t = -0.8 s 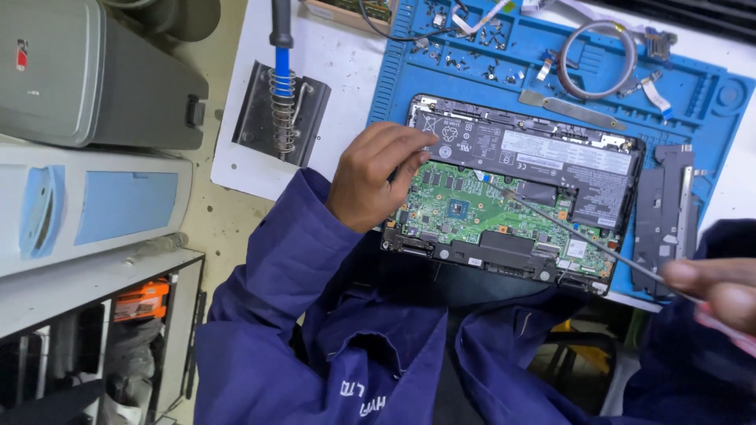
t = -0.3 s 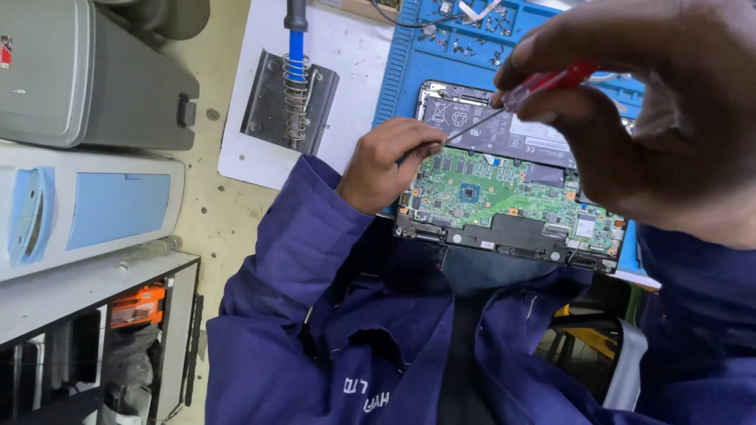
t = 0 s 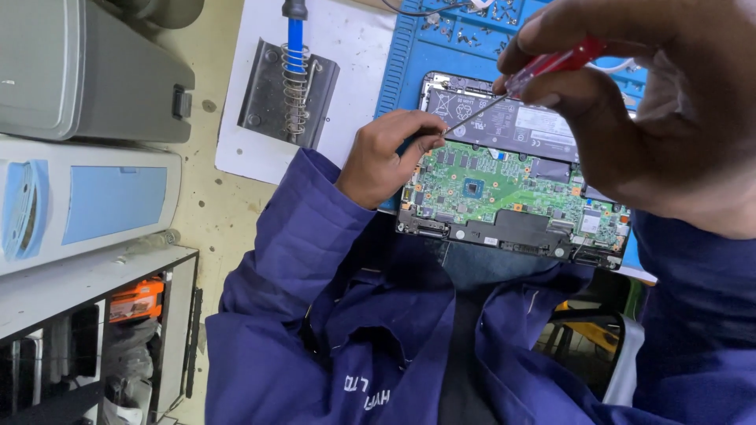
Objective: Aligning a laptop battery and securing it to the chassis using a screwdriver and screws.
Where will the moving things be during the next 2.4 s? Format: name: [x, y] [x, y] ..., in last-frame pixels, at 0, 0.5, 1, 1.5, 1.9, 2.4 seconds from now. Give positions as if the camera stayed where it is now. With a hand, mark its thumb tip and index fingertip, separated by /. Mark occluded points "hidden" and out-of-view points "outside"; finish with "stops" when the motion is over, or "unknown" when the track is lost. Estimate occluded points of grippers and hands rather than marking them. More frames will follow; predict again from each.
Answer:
red-handled screwdriver: [520, 84] [504, 82] [506, 83] [509, 83] [487, 83] [482, 86]
left hand: [440, 139]/[444, 127] [438, 138]/[441, 132] [437, 138]/[441, 129] [474, 126]/[453, 117] [450, 116]/[469, 123] [457, 125]/[464, 117]
right hand: [532, 60]/[527, 47] [516, 48]/[510, 66] [505, 52]/[513, 61] [433, 92]/[514, 72] [443, 115]/[490, 60] [456, 119]/[463, 78]

